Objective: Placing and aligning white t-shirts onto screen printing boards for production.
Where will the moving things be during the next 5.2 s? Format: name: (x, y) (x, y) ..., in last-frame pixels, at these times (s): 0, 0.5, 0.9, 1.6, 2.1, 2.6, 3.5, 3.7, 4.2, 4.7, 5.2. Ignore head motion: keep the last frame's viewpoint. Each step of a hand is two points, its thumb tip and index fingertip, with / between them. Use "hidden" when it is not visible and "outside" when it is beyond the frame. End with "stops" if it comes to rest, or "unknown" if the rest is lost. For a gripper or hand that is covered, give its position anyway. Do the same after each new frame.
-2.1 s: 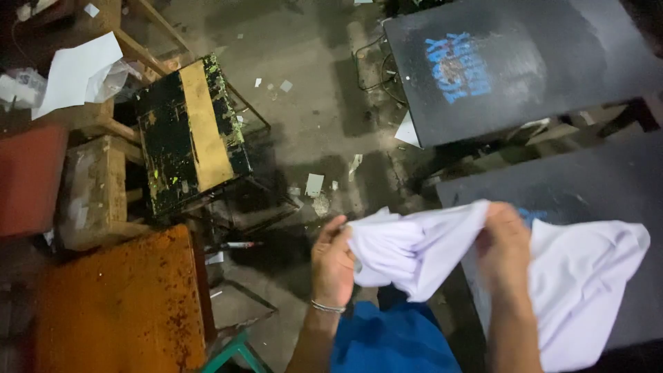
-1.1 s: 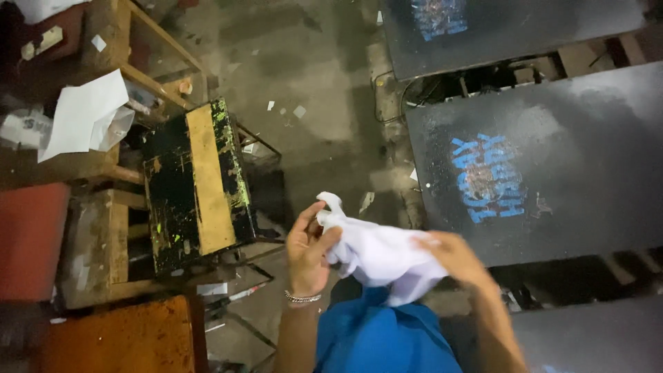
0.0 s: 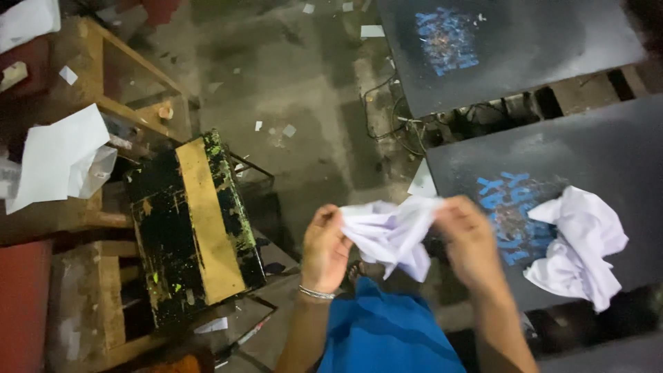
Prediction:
white t-shirt panel: (381, 236) (301, 165) (274, 149) (336, 39) outside outside outside outside outside outside outside
white t-shirt panel: hidden (510, 158) (594, 75) (470, 89) stops
left hand: (339, 212)/(337, 207) (222, 175)/(223, 172) (253, 134)/(251, 134) (333, 37)/(330, 33) outside outside unknown
right hand: (437, 212)/(434, 209) (630, 107)/(599, 82) (620, 72)/(639, 43) (336, 11)/(339, 13) outside outside outside outside outside outside outside

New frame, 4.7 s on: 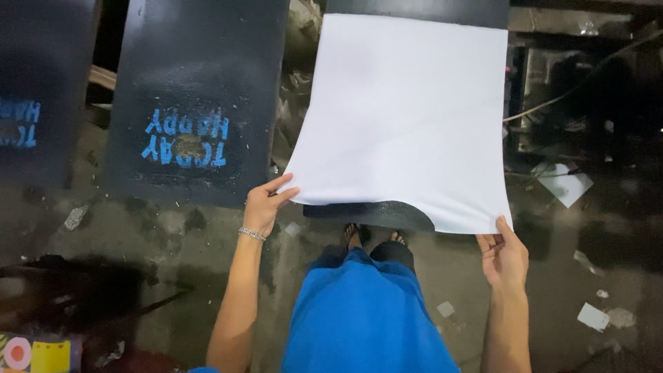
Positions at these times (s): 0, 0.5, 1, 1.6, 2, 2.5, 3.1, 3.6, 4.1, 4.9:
white t-shirt panel: (406, 122) (407, 140) (407, 138) (402, 158) (403, 142) (410, 134) (408, 143) stops
left hand: (301, 191)/(291, 174) (301, 221)/(292, 204) (303, 207)/(295, 193) (316, 66)/(315, 76) (366, 86)/(356, 65) (385, 192)/(372, 167) (368, 188)/(341, 170) (358, 185)/(333, 179) (625, 262)/(622, 246) outside
right hand: (501, 219)/(494, 217) (503, 250)/(492, 246) (509, 231)/(499, 232) (506, 74)/(499, 85) (430, 104)/(460, 81) (390, 196)/(422, 176) (429, 275)/(451, 246) (615, 353)/(636, 350) outside outside

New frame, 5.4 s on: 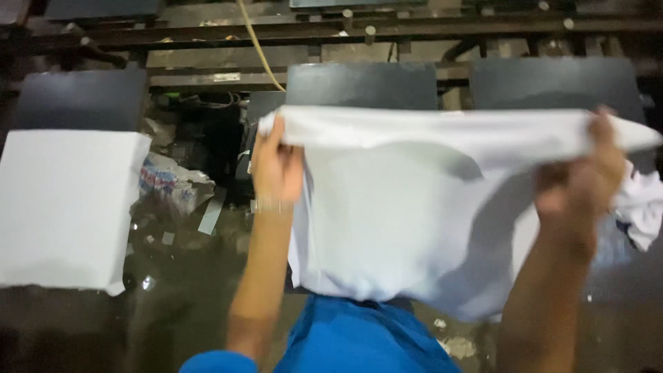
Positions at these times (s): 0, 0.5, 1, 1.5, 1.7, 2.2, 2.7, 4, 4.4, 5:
white t-shirt panel: (425, 202) (384, 74) (366, 151) (378, 178) (379, 186) (363, 203) (364, 213) (362, 222) (364, 220) (361, 208)
left hand: (279, 117)/(282, 110) (234, 80)/(224, 78) (269, 217)/(262, 207) (267, 254)/(261, 241) (262, 269)/(258, 256) (256, 292)/(247, 279) (260, 301)/(253, 288) (269, 135)/(266, 140) (277, 131)/(263, 127) (327, 228)/(304, 209)
right hand: (605, 115)/(610, 117) (531, 88)/(529, 98) (452, 216)/(457, 218) (461, 248)/(463, 246) (461, 257)/(464, 256) (460, 286)/(460, 290) (456, 304)/(454, 308) (457, 134)/(456, 138) (442, 132)/(454, 126) (356, 243)/(379, 216)

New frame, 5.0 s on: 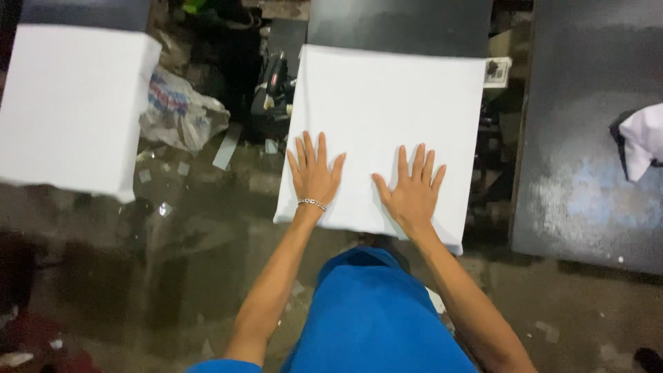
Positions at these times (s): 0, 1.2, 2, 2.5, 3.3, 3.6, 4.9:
white t-shirt panel: (642, 138) (642, 138) (662, 207) outside (609, 211) (629, 210) outside
left hand: (345, 158)/(322, 136) (338, 178)/(305, 162) (661, 202)/outside outside (554, 182)/(545, 181) (611, 207)/(590, 205) outside/(650, 291)
right hand: (374, 176)/(403, 151) (446, 224)/(466, 196) outside outside outside outside outside

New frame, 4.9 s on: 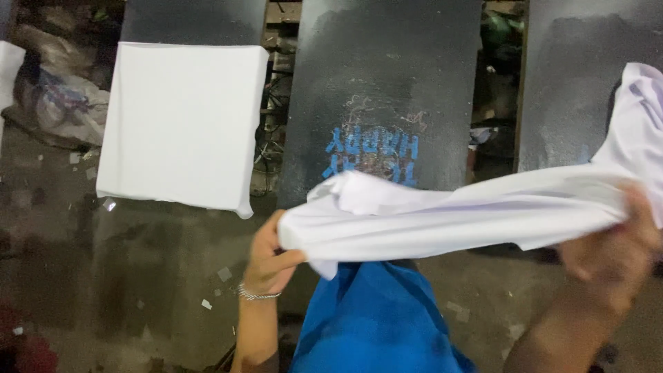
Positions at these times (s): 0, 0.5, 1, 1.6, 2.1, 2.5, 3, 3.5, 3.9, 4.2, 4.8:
white t-shirt panel: (445, 216) (437, 114) outside (383, 77) (374, 130) (374, 141) (376, 136) (379, 150) (370, 156) (364, 143) (364, 143)
white t-shirt panel: (637, 119) (637, 119) (637, 119) (637, 119) (637, 119) (637, 119) (637, 119) (637, 119) (637, 119) (637, 119) (653, 163)
left hand: (305, 253)/(301, 220) (259, 53)/(242, 27) outside (282, 143)/(267, 129) (267, 200)/(253, 179) (268, 214)/(256, 194) (276, 177)/(259, 165) (289, 59)/(285, 65) (286, 56)/(279, 59) (302, 62)/(281, 42) (401, 190)/(368, 172)
right hand: (601, 194)/(604, 207) (638, 24)/(646, 21) outside (479, 172)/(473, 173) (478, 228)/(469, 229) (473, 242)/(465, 242) (471, 191)/(471, 192) (491, 63)/(488, 70) (485, 73)/(482, 78) (494, 60)/(498, 62) (651, 115)/(654, 111)

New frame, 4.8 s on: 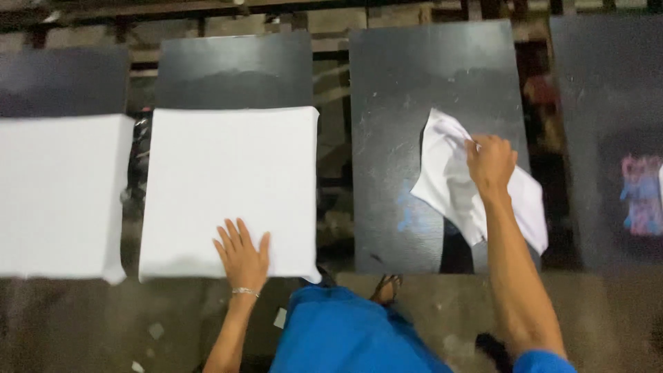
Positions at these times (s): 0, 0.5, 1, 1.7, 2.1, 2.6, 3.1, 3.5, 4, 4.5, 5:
white t-shirt panel: (471, 186) (557, 263) (549, 167) (500, 46) (444, 104) (447, 146) (447, 176) (450, 192) (445, 188) (446, 192) (449, 186)
left hand: (268, 235)/(240, 221) (470, 235)/(456, 188) (374, 123)/(376, 107) (358, 85)/(355, 71) (368, 181)/(356, 166) (363, 227)/(349, 214) (356, 264)/(344, 251) (361, 285)/(349, 271) (362, 281)/(345, 269) (355, 111)/(358, 127) (342, 107)/(337, 113)
right hand: (468, 145)/(471, 142) (642, 287)/(629, 276) outside (650, 83)/(642, 67) (552, 175)/(551, 166) (555, 227)/(558, 220) (564, 264)/(567, 257) (569, 284)/(569, 276) (558, 277)/(560, 275) (535, 126)/(510, 138) (552, 102)/(545, 109)

